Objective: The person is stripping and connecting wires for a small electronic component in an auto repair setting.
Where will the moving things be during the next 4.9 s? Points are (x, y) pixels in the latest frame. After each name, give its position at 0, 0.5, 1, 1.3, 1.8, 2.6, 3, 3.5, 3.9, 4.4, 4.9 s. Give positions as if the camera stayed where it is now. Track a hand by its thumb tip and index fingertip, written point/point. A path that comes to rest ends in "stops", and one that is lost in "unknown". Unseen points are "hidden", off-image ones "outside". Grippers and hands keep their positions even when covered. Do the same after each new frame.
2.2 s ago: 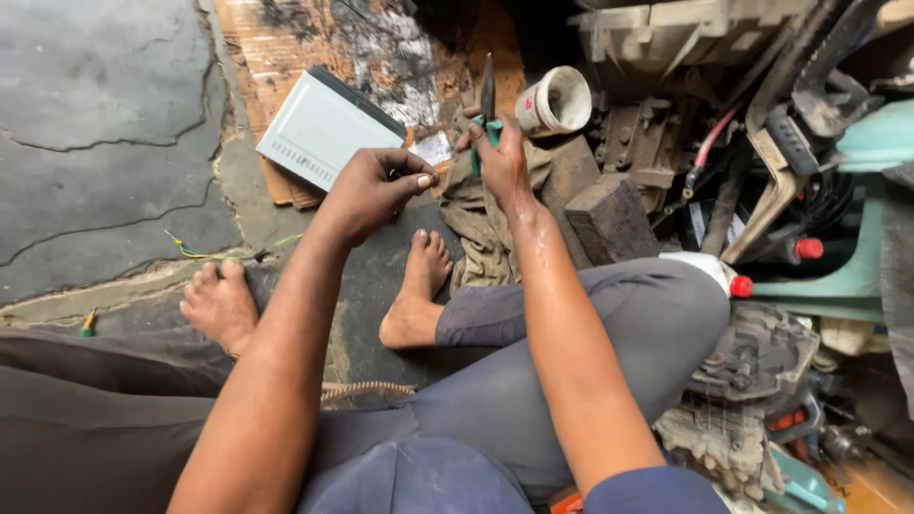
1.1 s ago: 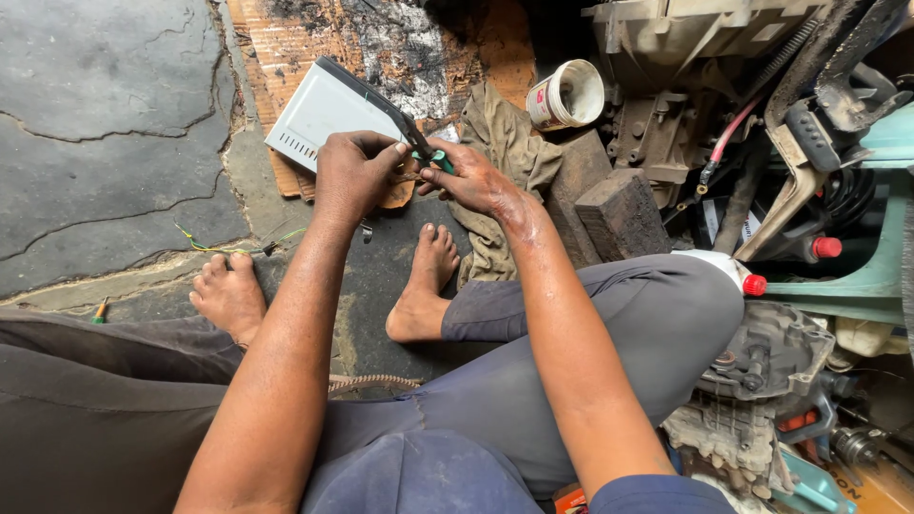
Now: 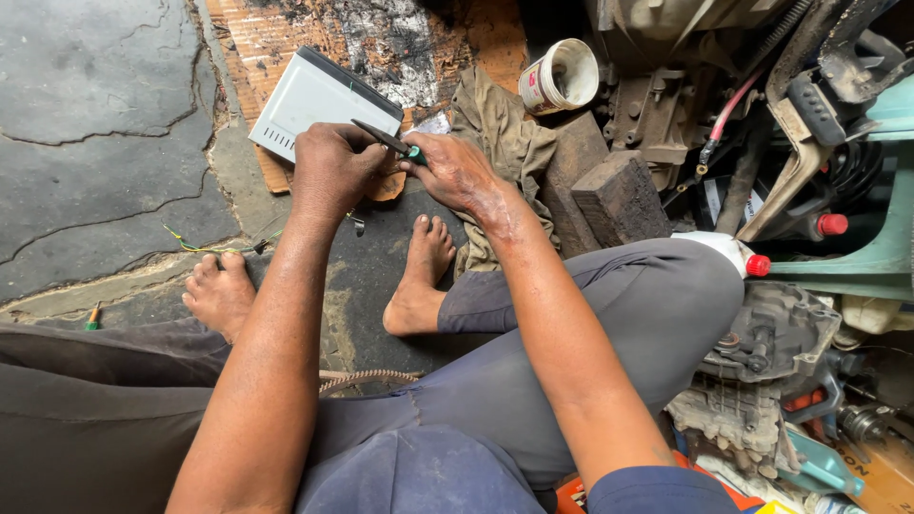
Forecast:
green-handled long-nose pliers: (393, 143) (398, 151) (437, 119) (418, 124) (445, 101) (384, 145) (381, 146) (389, 137) (389, 130) (379, 131) (375, 136)
twisted yellow-green wire: (351, 216) (358, 212) (353, 215) (354, 213) (350, 212) (349, 212) (348, 209) (349, 201) (371, 187) (349, 166) (344, 167)
left hand: (378, 146)/(376, 143) (379, 156)/(381, 151) (398, 143)/(399, 142) (380, 131)/(383, 128) (372, 133)/(369, 132) (365, 138)/(362, 136) (364, 143)/(358, 144) (351, 139)/(364, 136) (376, 162)/(379, 133) (362, 140)/(362, 132) (359, 141)/(358, 135)
right hand: (402, 166)/(402, 141) (407, 169)/(409, 152) (433, 137)/(431, 123) (411, 147)/(406, 132) (431, 119)/(418, 96) (381, 176)/(380, 140) (381, 175)/(374, 137) (393, 161)/(392, 130) (390, 155)/(391, 129) (379, 160)/(375, 129) (376, 165)/(372, 137)

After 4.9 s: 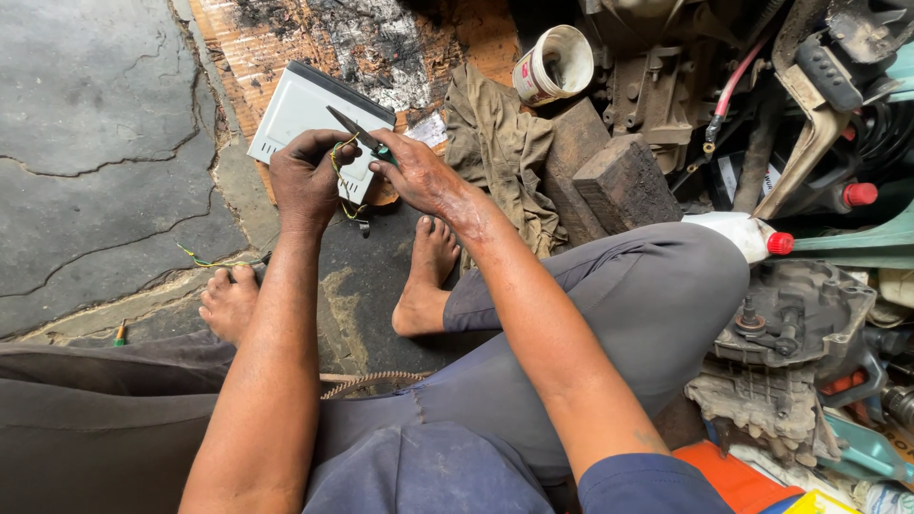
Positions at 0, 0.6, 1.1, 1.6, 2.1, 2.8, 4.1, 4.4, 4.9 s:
green-handled long-nose pliers: (366, 138) (360, 135) (358, 141) (385, 118) (345, 147) (343, 143) (333, 137) stops
twisted yellow-green wire: (338, 171) (335, 155) (326, 157) (322, 171) (292, 153) (302, 158) (288, 159) stops
left hand: (351, 144)/(350, 139) (335, 141)/(337, 128) (328, 127)/(338, 130) (333, 138)/(340, 143) (291, 125)/(299, 119) (307, 128)/(313, 122) (292, 130)/(297, 125) (291, 130)/(297, 125) (284, 127)/(295, 126)
right hand: (369, 167)/(363, 140) (366, 163)/(363, 140) (364, 169)/(361, 150) (387, 144)/(388, 115) (349, 173)/(344, 154) (340, 172)/(338, 147) (333, 174)/(329, 141) stops

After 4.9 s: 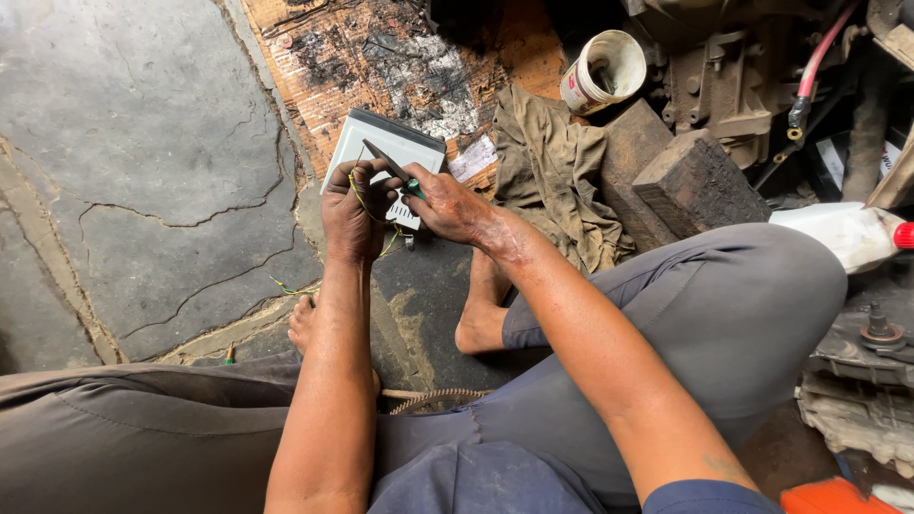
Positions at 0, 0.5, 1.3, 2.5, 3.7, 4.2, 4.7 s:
green-handled long-nose pliers: (397, 171) (400, 180) (431, 141) (444, 140) (425, 165) (424, 170) (428, 162)
twisted yellow-green wire: (360, 194) (363, 196) (378, 198) (389, 190) (413, 230) (409, 235) (409, 205)
left hand: (358, 167)/(368, 166) (366, 167)/(372, 170) (385, 172)/(390, 174) (398, 175)/(406, 165) (417, 173)/(414, 170) (419, 177)/(414, 179) (415, 188)/(421, 172)
right hand: (402, 203)/(396, 178) (404, 212)/(403, 184) (419, 168)/(420, 152) (431, 157)/(433, 150) (428, 190)/(422, 167) (435, 190)/(436, 170) (437, 182)/(441, 163)

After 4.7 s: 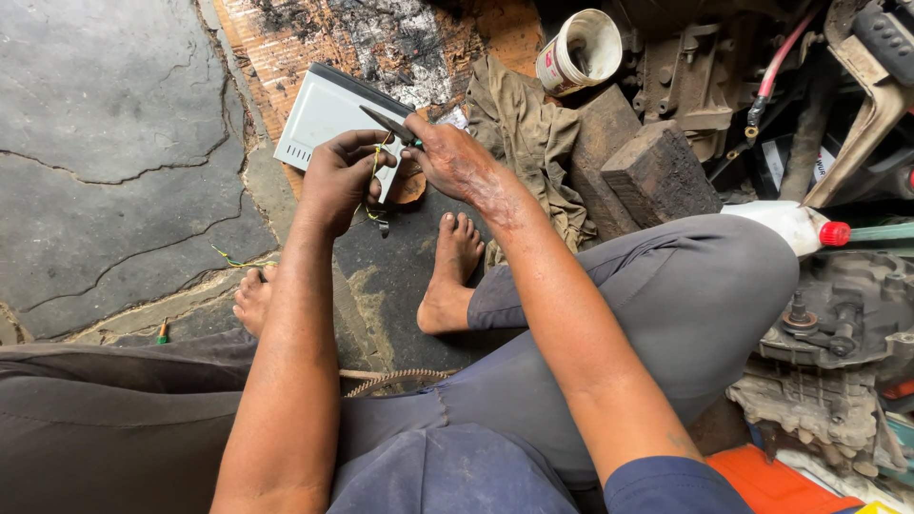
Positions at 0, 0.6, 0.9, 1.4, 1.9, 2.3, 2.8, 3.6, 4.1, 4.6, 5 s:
green-handled long-nose pliers: (397, 130) (382, 130) (376, 135) (375, 137) (386, 139) (397, 127) (399, 120) (490, 185) (495, 201) stops
twisted yellow-green wire: (374, 174) (362, 160) (358, 159) (351, 157) (341, 151) (338, 150) (351, 157) (357, 163) (395, 173) (401, 173) (430, 157)
left hand: (382, 157)/(389, 140) (372, 141)/(369, 132) (361, 138)/(364, 126) (364, 134)/(357, 134) (349, 127)/(347, 135) (344, 128)/(342, 126) (365, 135)/(361, 127) (374, 143)/(366, 133) (401, 172)/(392, 158) (398, 166)/(403, 144) (428, 165)/(432, 154)
right hand: (406, 152)/(410, 132) (376, 159)/(380, 143) (374, 165)/(379, 145) (371, 164)/(377, 153) (392, 165)/(393, 148) (392, 151)/(387, 133) (384, 147)/(387, 143) (485, 197)/(498, 180) (423, 171)/(416, 157) (426, 175)/(419, 162) (443, 160)/(436, 143)

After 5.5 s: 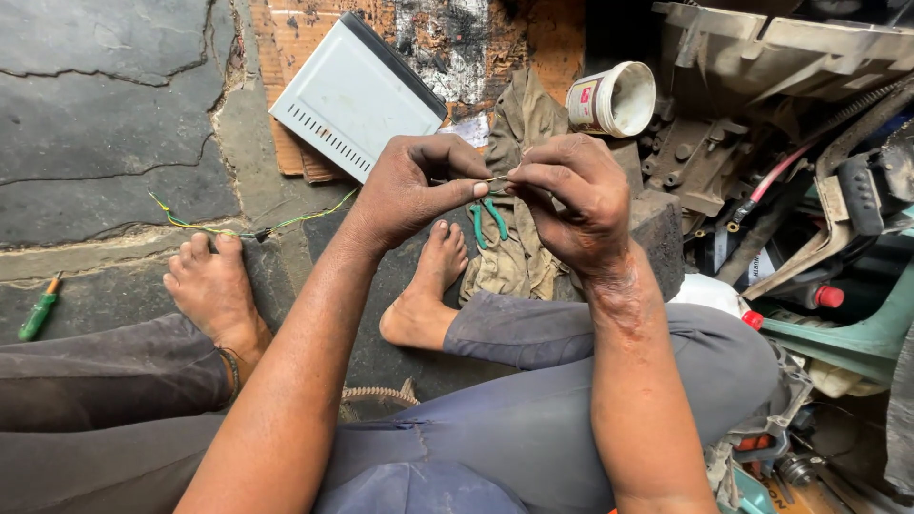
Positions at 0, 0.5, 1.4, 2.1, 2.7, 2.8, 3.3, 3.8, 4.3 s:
twisted yellow-green wire: (494, 181) (494, 189) (476, 180) (467, 161) (456, 149) (461, 150) (466, 159) (464, 154) (465, 147)
left hand: (484, 193)/(483, 180) (482, 196)/(488, 182) (471, 187)/(472, 175) (462, 169)/(460, 159) (452, 157)/(452, 150) (451, 156)/(451, 148) (457, 164)/(459, 148) (455, 162)/(454, 152) (451, 148)/(452, 137)
right hand: (510, 186)/(516, 175) (508, 194)/(507, 187) (480, 179)/(495, 168) (474, 171)/(483, 155) (488, 152)/(503, 125) (474, 167)/(491, 134) (483, 153)/(481, 165) (470, 167)/(482, 146) (476, 168)/(487, 130)

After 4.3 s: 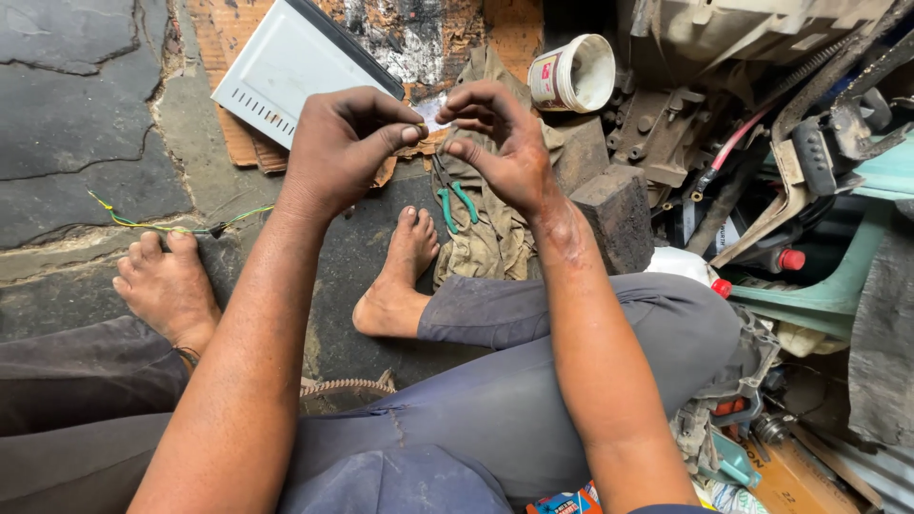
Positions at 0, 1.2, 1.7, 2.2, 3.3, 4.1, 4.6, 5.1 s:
twisted yellow-green wire: (428, 130) (381, 116) (402, 126) (399, 134) (402, 132) (377, 174) (360, 180) (363, 228)
left hand: (413, 132)/(414, 121) (413, 127)/(405, 81) (425, 147)/(424, 77) (420, 150)/(410, 69) (425, 155)/(410, 46) (149, 43)/(155, 31) (494, 450)/(521, 391) (265, 154)/(252, 154)
right hand: (440, 151)/(449, 111) (430, 145)/(443, 104) (442, 144)/(432, 151) (431, 154)/(432, 140) (438, 148)/(437, 152) (387, 186)/(382, 178) (382, 198)/(375, 184) (410, 254)/(399, 246)

